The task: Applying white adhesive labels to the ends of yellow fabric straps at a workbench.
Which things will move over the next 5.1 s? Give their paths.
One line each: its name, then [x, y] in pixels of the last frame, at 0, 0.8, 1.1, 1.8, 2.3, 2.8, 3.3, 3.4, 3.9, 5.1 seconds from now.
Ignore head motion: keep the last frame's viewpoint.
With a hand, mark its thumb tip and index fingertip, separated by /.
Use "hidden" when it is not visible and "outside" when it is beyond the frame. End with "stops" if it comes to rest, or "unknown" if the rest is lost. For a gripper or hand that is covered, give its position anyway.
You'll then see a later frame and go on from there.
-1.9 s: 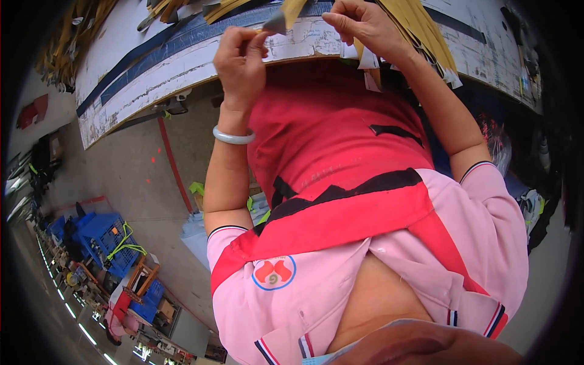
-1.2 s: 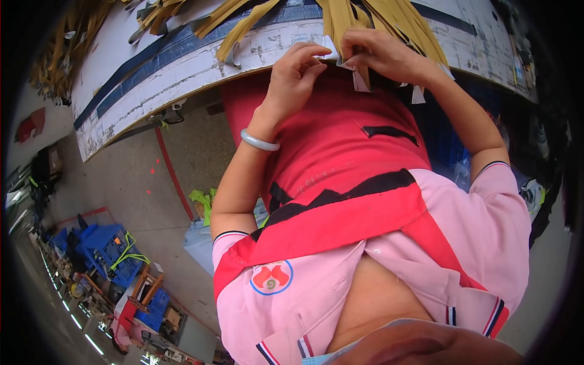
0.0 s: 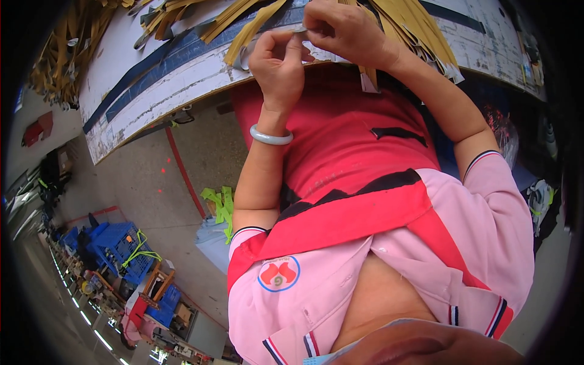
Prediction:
yellow strap with white-grey tip: [304, 27] [290, 11] hidden hidden hidden hidden hidden hidden hidden hidden
yellow strap with white-grey tip: [368, 73] [368, 73] [368, 73] [332, 40] [385, 25] [383, 8] outside outside [340, 10] hidden
left hand: [301, 36]/[301, 38] [263, 31]/[256, 37] [229, 49]/[227, 45] [332, 68]/[339, 68] [327, 85]/[328, 69] [336, 81]/[333, 71] [309, 55]/[307, 50] [310, 50]/[308, 45] [314, 44]/[312, 43] [165, 80]/[163, 78]
right hand: [311, 32]/[314, 24] [325, 7]/[333, 16] [363, 9]/[369, 18] [357, 81]/[356, 73] [337, 78]/[338, 76] [333, 56]/[336, 60] [327, 63]/[324, 59] [327, 56]/[325, 51] [325, 53]/[331, 49] [366, 25]/[372, 31]

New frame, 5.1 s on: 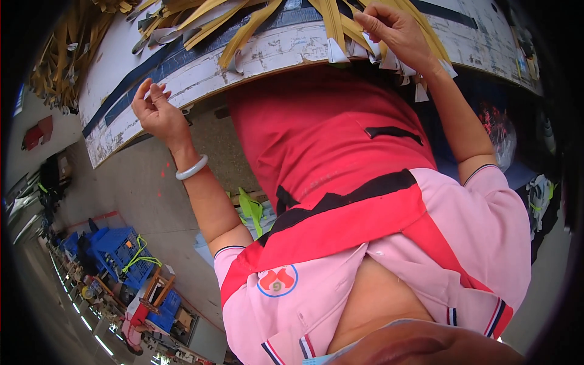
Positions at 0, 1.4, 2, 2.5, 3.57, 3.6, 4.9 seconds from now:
yellow strap with white-grey tip: [331, 23] [310, 1] outside [303, 9] hidden hidden hidden
left hand: [163, 80]/[161, 78] [308, 23]/[307, 21] [318, 29]/[314, 25] [304, 29]/[294, 27] [318, 55]/[316, 41] [317, 56]/[315, 44] [294, 38]/[294, 20]
right hand: [358, 23]/[364, 29] [320, 29]/[318, 24] outside [306, 7]/[315, 20] [326, 44]/[329, 45] [324, 46]/[326, 46] [309, 23]/[307, 26]

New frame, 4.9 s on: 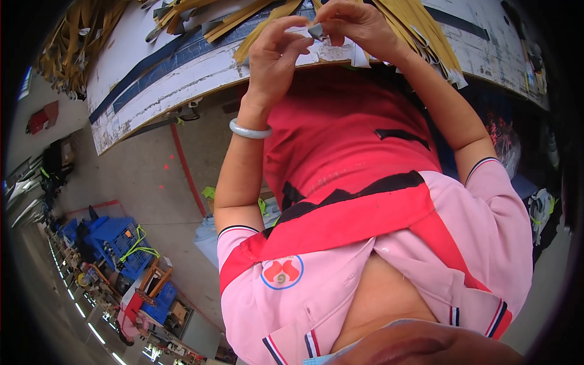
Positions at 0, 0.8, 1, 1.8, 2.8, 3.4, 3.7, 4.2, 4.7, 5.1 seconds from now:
yellow strap with white-grey tip: hidden [358, 4] [358, 4] [358, 4] [342, 9] [336, 22] [331, 19] [327, 14] hidden hidden
bundle of yellow straps: [412, 26] [412, 26] [412, 26] [412, 26] [412, 26] [412, 26] [412, 26] [412, 26] [399, 23] [376, 18]
left hand: [308, 39]/[309, 22] [315, 39]/[314, 38] [321, 44]/[318, 44] [294, 57]/[306, 44] [331, 46]/[332, 41] [331, 37]/[331, 35] [321, 27]/[316, 18] [314, 37]/[313, 37] [265, 47]/[264, 40] [339, 76]/[343, 60]
right hand: [323, 25]/[321, 27] [321, 27]/[329, 38] [320, 31]/[332, 42] [354, 24]/[367, 30] [343, 40]/[338, 33] [338, 40]/[343, 38] [333, 20]/[337, 16] [333, 15]/[340, 28] [420, 28]/[424, 24] [363, 61]/[362, 31]

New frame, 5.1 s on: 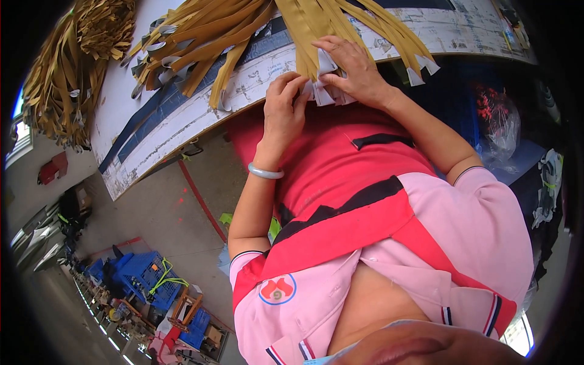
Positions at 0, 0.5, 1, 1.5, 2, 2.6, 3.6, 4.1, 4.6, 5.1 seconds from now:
bundle of yellow straps: [324, 29] [325, 16] stops
yellow strap with white-grey tip: hidden [305, 41] [286, 18] [287, 14] [282, 17] hidden hidden hidden hidden hidden
yellow strap with white-grey tip: hidden hidden hidden hidden hidden hidden [284, 28] [285, 35] [275, 41] hidden
left hand: [308, 95]/[307, 79] [313, 85]/[314, 73] [302, 59]/[296, 50] [279, 45]/[276, 46] [277, 58]/[276, 52] [151, 88]/[149, 86] [290, 68]/[287, 65] [279, 59]/[270, 51] [274, 66]/[272, 67] [255, 89]/[257, 83]
right hand: [327, 74]/[317, 45] [328, 69]/[329, 63] [304, 49]/[304, 51] [289, 51]/[299, 45] [292, 37]/[289, 41] [325, 47]/[324, 44] [297, 69]/[296, 64] [286, 49]/[289, 46] [292, 43]/[300, 50] [337, 49]/[337, 42]

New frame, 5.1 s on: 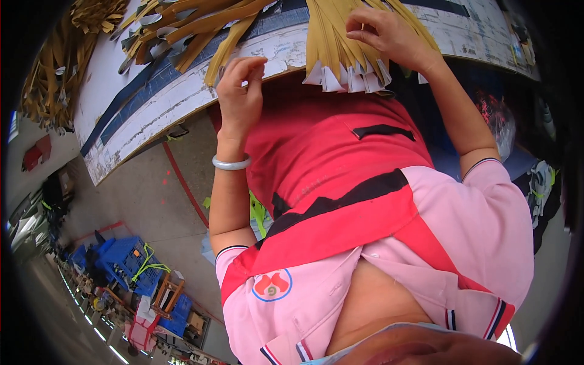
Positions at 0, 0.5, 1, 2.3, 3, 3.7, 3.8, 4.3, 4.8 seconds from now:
yellow strap with white-grey tip: hidden [339, 30] [314, 16] [301, 23] [287, 21] hidden hidden hidden hidden
yellow strap with white-grey tip: hidden hidden hidden hidden hidden hidden [367, 44] [360, 34] [323, 21]
left hand: [258, 66]/[261, 61] [340, 77]/[344, 66] [321, 61]/[312, 48] [289, 42]/[284, 47] [296, 56]/[300, 52] [166, 90]/[166, 84] [220, 80]/[220, 73] [356, 83]/[360, 73] [317, 62]/[315, 58]
right hand: [351, 35]/[352, 29] [362, 66]/[359, 60] [328, 50]/[329, 47] [300, 43]/[308, 42] [305, 45]/[310, 51] [380, 54]/[379, 51] [382, 82]/[379, 73] [372, 73]/[375, 70] [329, 70]/[332, 64]

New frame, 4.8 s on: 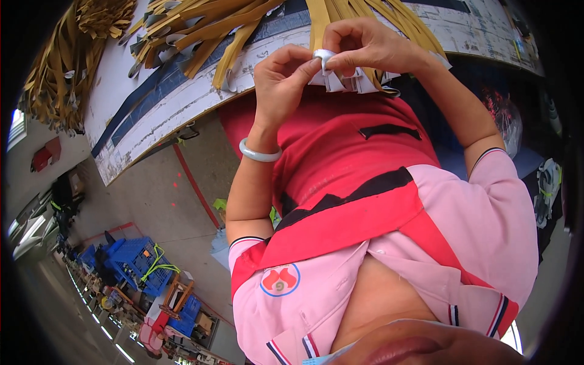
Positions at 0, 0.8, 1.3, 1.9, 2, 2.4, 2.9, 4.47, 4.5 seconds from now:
yellow strap with white-grey tip: [318, 23] [316, 26] [203, 29] [216, 36] stops
left hand: [319, 63]/[317, 58] [307, 60]/[305, 55] [222, 70]/[219, 65] [320, 65]/[318, 56] [316, 60]/[313, 54] [298, 50]/[297, 53] [295, 49]/[295, 48] [351, 92]/[360, 84] [352, 91]/[362, 82]
right hand: [330, 69]/[333, 64] [322, 42]/[326, 49] [355, 72]/[347, 65] [327, 60]/[325, 54] [324, 59]/[320, 51] [314, 55]/[314, 45] [306, 32]/[306, 31] [370, 73]/[371, 74] [370, 70]/[371, 72]

